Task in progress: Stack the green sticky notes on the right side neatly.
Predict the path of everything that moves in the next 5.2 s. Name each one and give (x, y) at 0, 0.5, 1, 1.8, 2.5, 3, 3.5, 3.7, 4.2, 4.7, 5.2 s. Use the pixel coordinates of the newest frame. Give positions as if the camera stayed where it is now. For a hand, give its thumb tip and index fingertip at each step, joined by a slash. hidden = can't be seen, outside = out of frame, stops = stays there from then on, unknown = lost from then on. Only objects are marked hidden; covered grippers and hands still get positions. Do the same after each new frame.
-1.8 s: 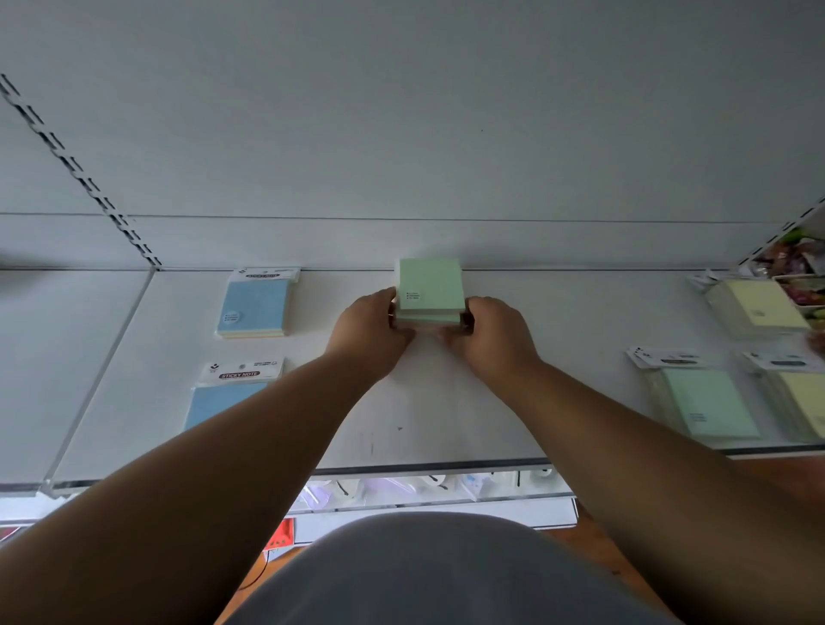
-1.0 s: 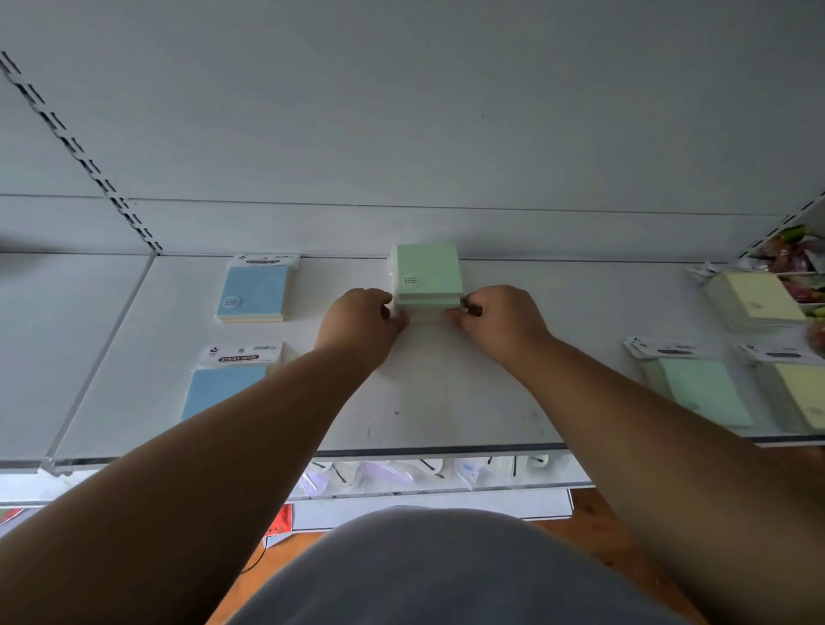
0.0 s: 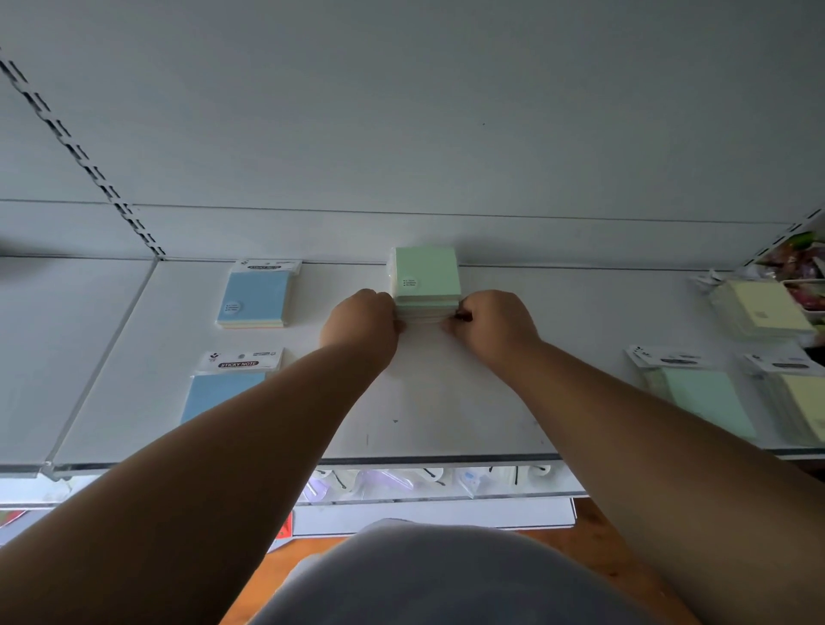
tall green sticky note stack: (427, 296) (424, 294) (444, 295) stops
short green sticky note stack: (703, 401) (703, 401) (703, 401) (703, 401) (703, 401) (703, 401) (703, 401) (703, 401) (703, 401) (722, 401) (556, 377)
green sticky note pad: (427, 272) (424, 272) (445, 271) (446, 277) stops
left hand: (395, 317)/(384, 322) (394, 259)/(418, 281) (431, 275)/(428, 263) (414, 305)/(411, 302) (411, 316)/(411, 316) (411, 314)/(416, 311) (409, 313)/(403, 323) (409, 342)/(406, 320) (616, 381)/(608, 363) (647, 397)/(646, 404) (485, 381)/(483, 348)
right hand: (447, 320)/(451, 323) (462, 245)/(421, 271) (460, 271)/(473, 258) (463, 304)/(470, 297) (466, 317)/(469, 304) (471, 316)/(476, 311) (473, 320)/(478, 325) (499, 337)/(503, 328) (662, 371)/(660, 344) (686, 377)/(690, 377) (547, 376)/(556, 347)

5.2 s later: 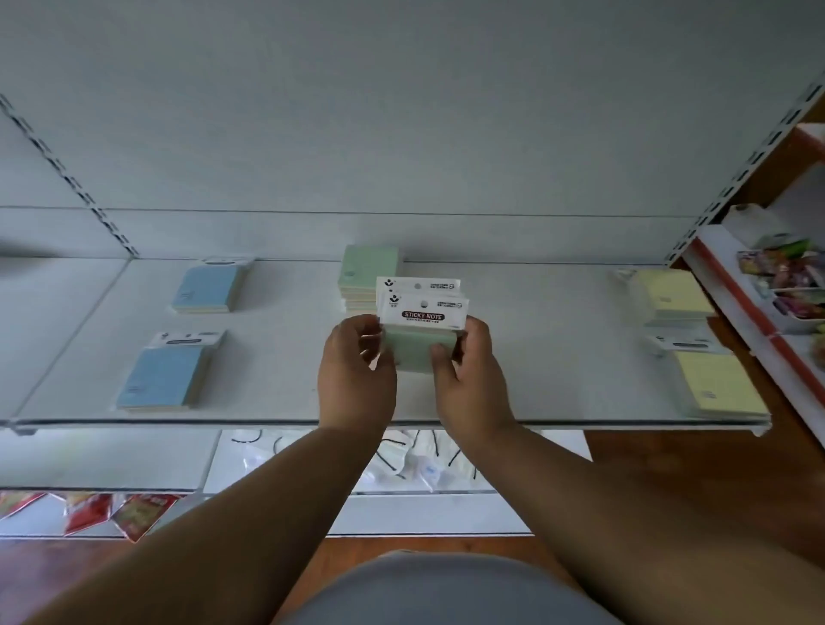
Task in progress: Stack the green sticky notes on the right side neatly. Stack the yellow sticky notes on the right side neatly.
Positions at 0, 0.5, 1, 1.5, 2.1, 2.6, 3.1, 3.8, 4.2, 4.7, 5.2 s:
short green sticky note stack: (420, 335) (366, 347) (348, 360) (352, 369) (353, 373) (353, 373) (356, 393) (360, 401) (363, 398) (351, 374) (351, 374)
green sticky note pad: (367, 263) (367, 263) (367, 263) (367, 263) (370, 266) (358, 327) (361, 364) (361, 369) (362, 368) (351, 367) (351, 367)
left hand: (383, 349)/(379, 320) (342, 353)/(350, 342) (336, 378)/(326, 338) (334, 403)/(339, 359) (333, 294)/(346, 277) (319, 356)/(317, 349) (323, 399)/(329, 368) (324, 405)/(324, 380) (334, 412)/(322, 377) (474, 361)/(475, 340) (647, 316)/(639, 303)
right hand: (436, 344)/(449, 320) (396, 351)/(405, 332) (363, 365)/(391, 354) (363, 407)/(378, 363) (396, 294)/(396, 308) (382, 353)/(392, 351) (369, 401)/(384, 377) (373, 403)/(383, 388) (372, 406)/(383, 394) (531, 337)/(530, 326) (694, 291)/(689, 279)

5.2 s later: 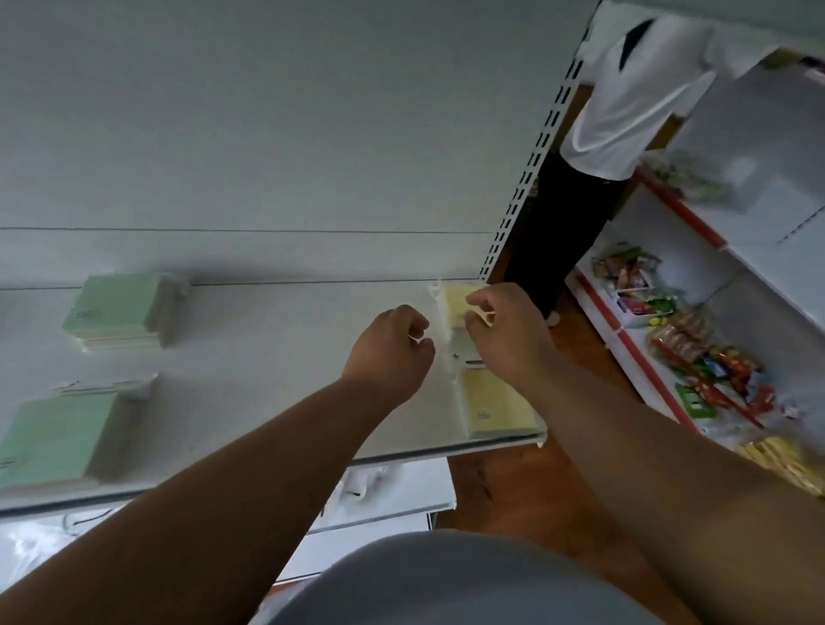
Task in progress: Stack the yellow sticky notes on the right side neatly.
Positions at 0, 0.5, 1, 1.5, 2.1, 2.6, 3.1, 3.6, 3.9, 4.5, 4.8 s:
yellow sticky note stack: (458, 305) (444, 301) (324, 328) (323, 325) (332, 302) (337, 302) stops
yellow sticky note stack: (495, 401) (495, 401) (495, 401) (495, 401) (495, 401) (495, 401) (495, 401) (488, 398) (484, 396) (378, 381) (359, 401)
left hand: (427, 337)/(424, 323) (424, 299)/(422, 318) (290, 365)/(299, 336) (289, 338)/(293, 331) (312, 295)/(298, 320) (312, 330)/(308, 296) (314, 337)/(307, 297) (386, 383)/(387, 368) (456, 399)/(444, 375) (355, 409)/(344, 376) (329, 426)/(315, 414)
right hand: (470, 309)/(470, 296) (441, 315)/(457, 306) (339, 352)/(336, 311) (334, 342)/(344, 311) (346, 295)/(355, 315) (351, 331)/(364, 310) (360, 332)/(372, 315) (439, 353)/(444, 328) (485, 377)/(519, 350) (395, 391)/(411, 349) (376, 407)/(391, 371)

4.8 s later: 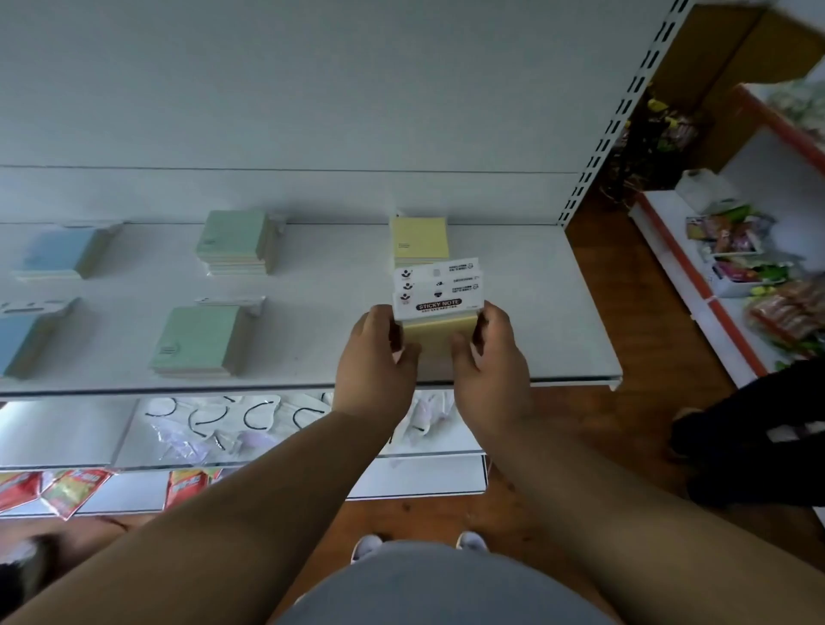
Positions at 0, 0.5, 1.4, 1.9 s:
yellow sticky note stack: (438, 329) (400, 333) (407, 337) (408, 346)
left hand: (411, 348)/(400, 336) (399, 331)/(382, 317) (392, 364)/(398, 332) (401, 366)/(399, 338)
right hand: (455, 334)/(470, 303) (442, 325)/(457, 358) (444, 366)/(455, 335) (445, 369)/(454, 337)

